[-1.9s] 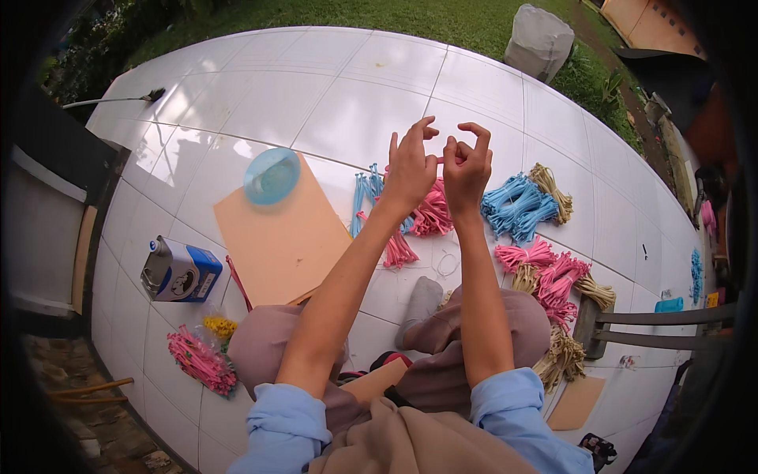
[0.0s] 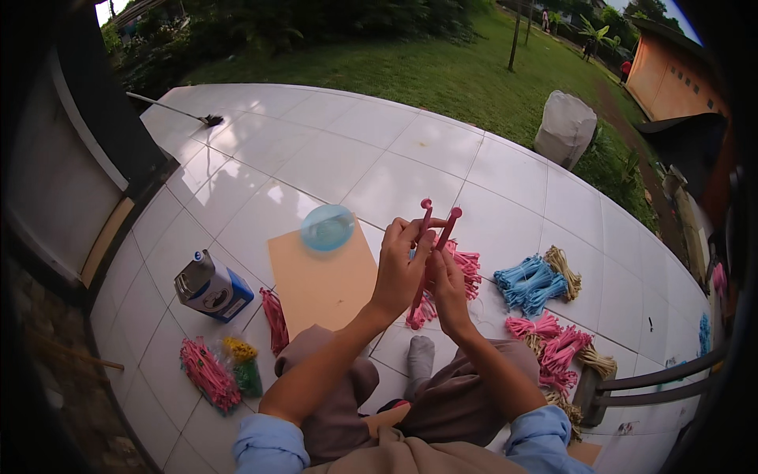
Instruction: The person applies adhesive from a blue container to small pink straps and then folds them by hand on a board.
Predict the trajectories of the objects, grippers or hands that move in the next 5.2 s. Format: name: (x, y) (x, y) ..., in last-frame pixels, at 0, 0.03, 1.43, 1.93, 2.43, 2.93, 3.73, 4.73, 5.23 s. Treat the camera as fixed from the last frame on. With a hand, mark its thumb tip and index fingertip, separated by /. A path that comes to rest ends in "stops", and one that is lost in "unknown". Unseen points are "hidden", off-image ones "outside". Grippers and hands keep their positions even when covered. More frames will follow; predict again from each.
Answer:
pair of pink sandal straps: (434, 243) (430, 249) (421, 240) (391, 257) (375, 261) (378, 261) (380, 262) (370, 261) (373, 261)
left hand: (430, 230)/(434, 223) (426, 225)/(432, 219) (318, 242)/(313, 218) (362, 268)/(362, 263) (342, 281)/(342, 274) stops
right hand: (436, 251)/(422, 239) (435, 252)/(421, 242) (451, 201)/(441, 219) (396, 232)/(399, 248) (378, 259)/(382, 246) (380, 255)/(384, 249) (381, 255)/(381, 239) (369, 230)/(336, 231) (382, 249)/(361, 251)

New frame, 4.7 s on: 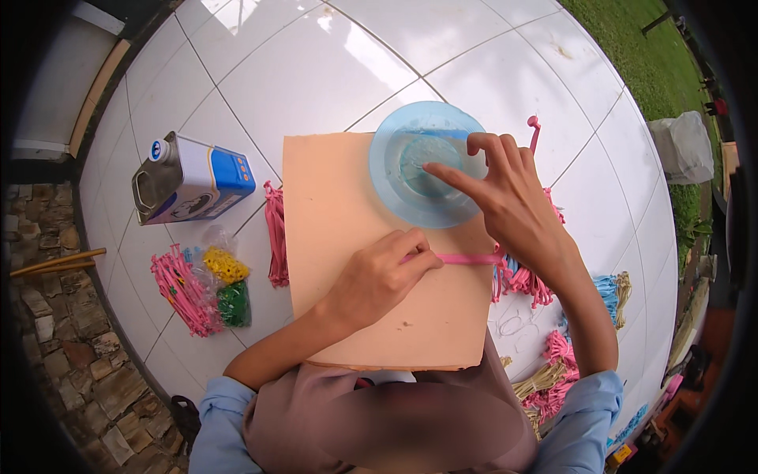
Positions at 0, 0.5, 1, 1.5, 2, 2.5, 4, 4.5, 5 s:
pair of pink sandal straps: (483, 260) (487, 260) (457, 260) (490, 259) (485, 256) (484, 260) hidden outside (597, 470)
right hand: (502, 190)/(440, 165) (507, 237)/(477, 236) (496, 258)/(470, 257) (509, 238)/(512, 222) (494, 193)/(472, 169) (475, 173)/(445, 163) unknown

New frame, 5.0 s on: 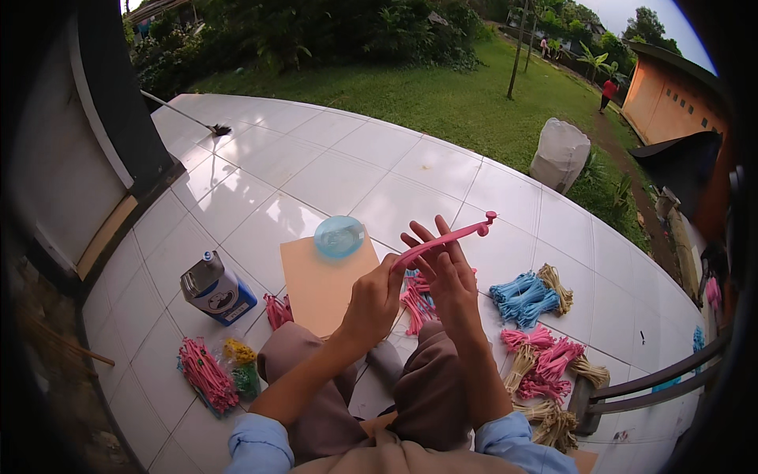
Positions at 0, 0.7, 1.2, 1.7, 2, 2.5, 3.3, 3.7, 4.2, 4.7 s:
pair of pink sandal straps: (424, 248) (424, 242) (384, 255) (375, 263) (377, 264) (378, 265) (370, 266) (370, 266) (366, 269) (374, 262)
left hand: (407, 269)/(403, 266) (361, 232)/(372, 200) (350, 275)/(353, 265) (340, 286)/(349, 274) stops
right hand: (437, 253)/(434, 219) (414, 241)/(409, 202) (391, 263)/(375, 233) (384, 271)/(377, 246) (386, 275)/(384, 249) (386, 285)/(385, 259) (382, 257)/(341, 239) (385, 260)/(347, 241) (389, 267)/(366, 261) (386, 265)/(373, 245)

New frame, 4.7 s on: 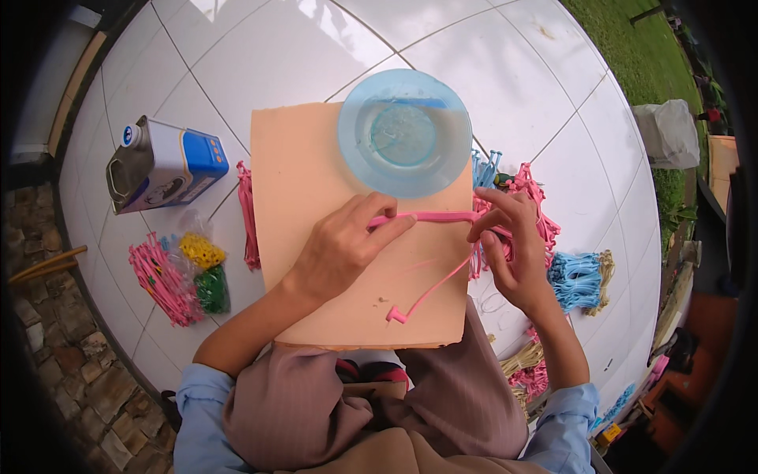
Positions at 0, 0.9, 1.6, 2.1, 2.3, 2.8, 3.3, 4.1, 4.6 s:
pair of pink sandal straps: (464, 218) (469, 214) (628, 322) hidden hidden (224, 217) (276, 199) hidden hidden
left hand: (385, 239)/(407, 216) (384, 232)/(407, 214) (592, 321)/(600, 285) unknown
right hand: (483, 236)/(481, 189) (475, 245)/(471, 226) (607, 306)/(644, 322) unknown

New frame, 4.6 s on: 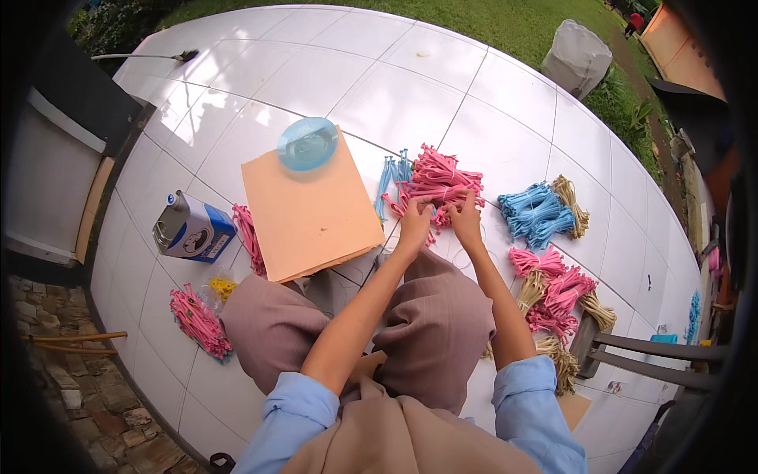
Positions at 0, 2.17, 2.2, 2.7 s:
pair of pink sandal straps: (436, 201) (372, 158) (372, 160) (379, 162)
left hand: (429, 205)/(429, 197) (351, 219)/(348, 202) (350, 219)/(347, 203) (347, 219)/(377, 220)
right hand: (451, 205)/(456, 191) (410, 127)/(463, 86) (411, 126)/(461, 86) (414, 125)/(455, 86)

